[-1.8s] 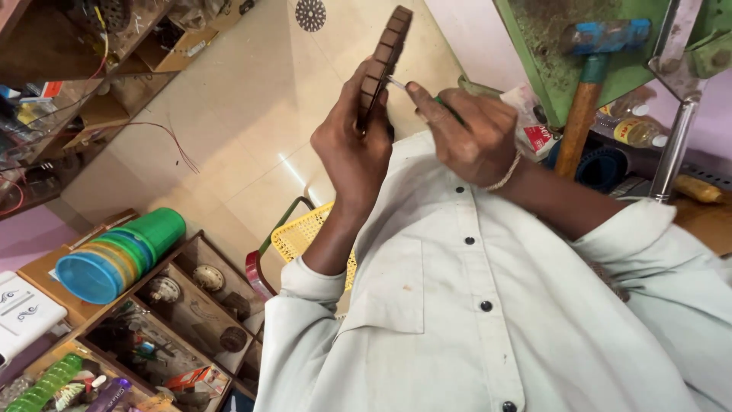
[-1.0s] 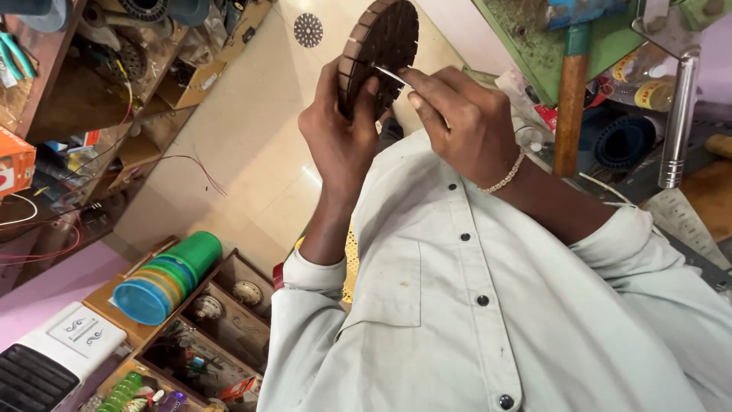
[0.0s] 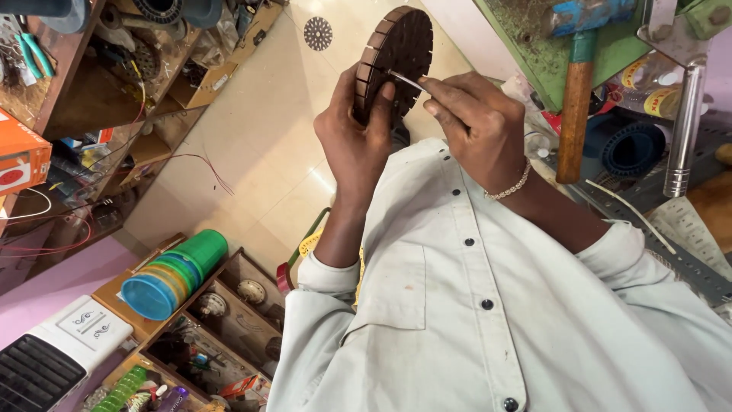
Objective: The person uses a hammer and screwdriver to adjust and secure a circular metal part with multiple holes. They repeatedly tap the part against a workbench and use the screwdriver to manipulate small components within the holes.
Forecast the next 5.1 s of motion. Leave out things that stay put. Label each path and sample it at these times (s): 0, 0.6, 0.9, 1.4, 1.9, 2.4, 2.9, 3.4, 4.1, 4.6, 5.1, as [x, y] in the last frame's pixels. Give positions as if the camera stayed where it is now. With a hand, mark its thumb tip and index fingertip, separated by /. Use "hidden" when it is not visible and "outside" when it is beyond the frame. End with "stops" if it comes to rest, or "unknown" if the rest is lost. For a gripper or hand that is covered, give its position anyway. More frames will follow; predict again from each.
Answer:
round slotted metal stator core: [393, 66] [397, 64] [394, 66] [396, 56] [409, 51] [398, 47] [412, 51] [413, 68] [427, 52] [421, 49] [429, 43]
green-handled screwdriver: [423, 89] [424, 87] [422, 90] [415, 91] [437, 78] [425, 96] [441, 84] [466, 97] [445, 83] [445, 91] [442, 93]
left hand: [388, 84]/[372, 62] [389, 82]/[374, 63] [389, 81]/[374, 58] [376, 97]/[377, 55] [401, 70]/[402, 36] [380, 80]/[382, 42] [399, 78]/[393, 50] [392, 75]/[380, 54] [413, 74]/[398, 47] [409, 76]/[402, 45] [408, 78]/[407, 42]
right hand: [428, 101]/[428, 77] [429, 98]/[430, 76] [427, 106]/[428, 78] [433, 110]/[424, 80] [444, 94]/[443, 74] [444, 85]/[415, 105] [439, 99]/[443, 81] [467, 93]/[475, 73] [446, 97]/[448, 67] [448, 104]/[452, 80] [449, 104]/[452, 86]

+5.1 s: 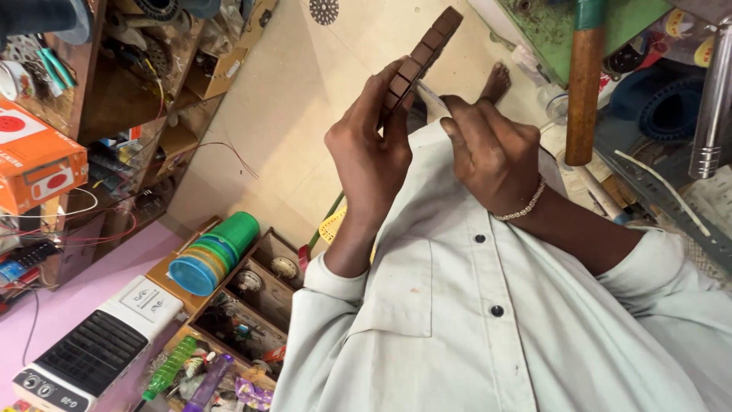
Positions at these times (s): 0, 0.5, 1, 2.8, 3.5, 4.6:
round slotted metal stator core: [422, 57] [416, 49] [446, 77] [465, 62] [477, 23] [505, 56]
green-handled screwdriver: [441, 105] [443, 113] [484, 141] hidden hidden hidden
blue-headed hammer with wooden handle: [587, 53] [587, 53] [587, 53] [587, 53] [590, 87] [552, 80]
left hand: [403, 95]/[397, 60] [386, 103]/[391, 48] [411, 121]/[419, 84] [414, 61]/[429, 45] [454, 41]/[453, 24] [474, 40]/[461, 49]
right hand: [449, 117]/[451, 97] [461, 100]/[448, 135] [538, 118]/[493, 122] outside [586, 97]/[681, 32] [555, 61]/[588, 22]

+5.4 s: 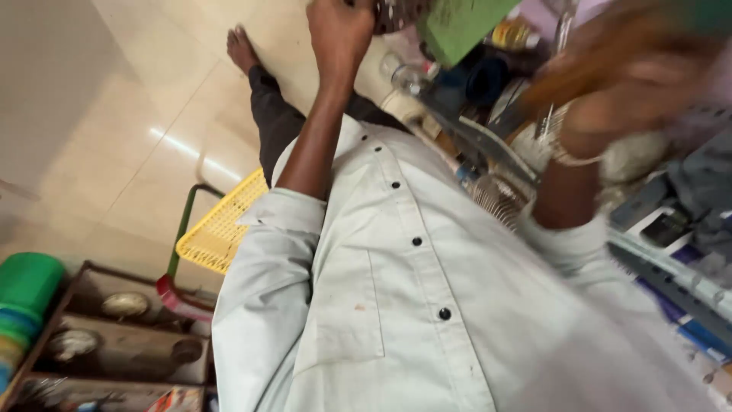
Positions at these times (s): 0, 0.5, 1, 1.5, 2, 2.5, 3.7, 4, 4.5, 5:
round slotted metal stator core: [395, 11] [404, 17] [404, 22] [403, 18] [389, 25] [386, 23] [278, 20] [289, 42] [349, 39] [349, 56]
blue-headed hammer with wooden handle: [629, 46] [544, 40] [506, 35] [501, 38] [497, 46] [492, 44] [481, 53] [491, 51] [518, 46] [518, 46]
left hand: outside/[358, 2] outside/[362, 6] outside/[362, 9] outside/[361, 11] [364, 0]/[350, 15] outside/[348, 13] [251, 31]/[267, 4] [258, 38]/[297, 36] [249, 30]/[288, 16] [276, 56]/[274, 14]
right hand: [548, 43]/[539, 35] [547, 33]/[544, 12] [500, 30]/[495, 21] [498, 42]/[507, 1] [503, 32]/[492, 40] [510, 34]/[489, 41] [502, 41]/[486, 53] [469, 35]/outside outside [409, 10]/outside

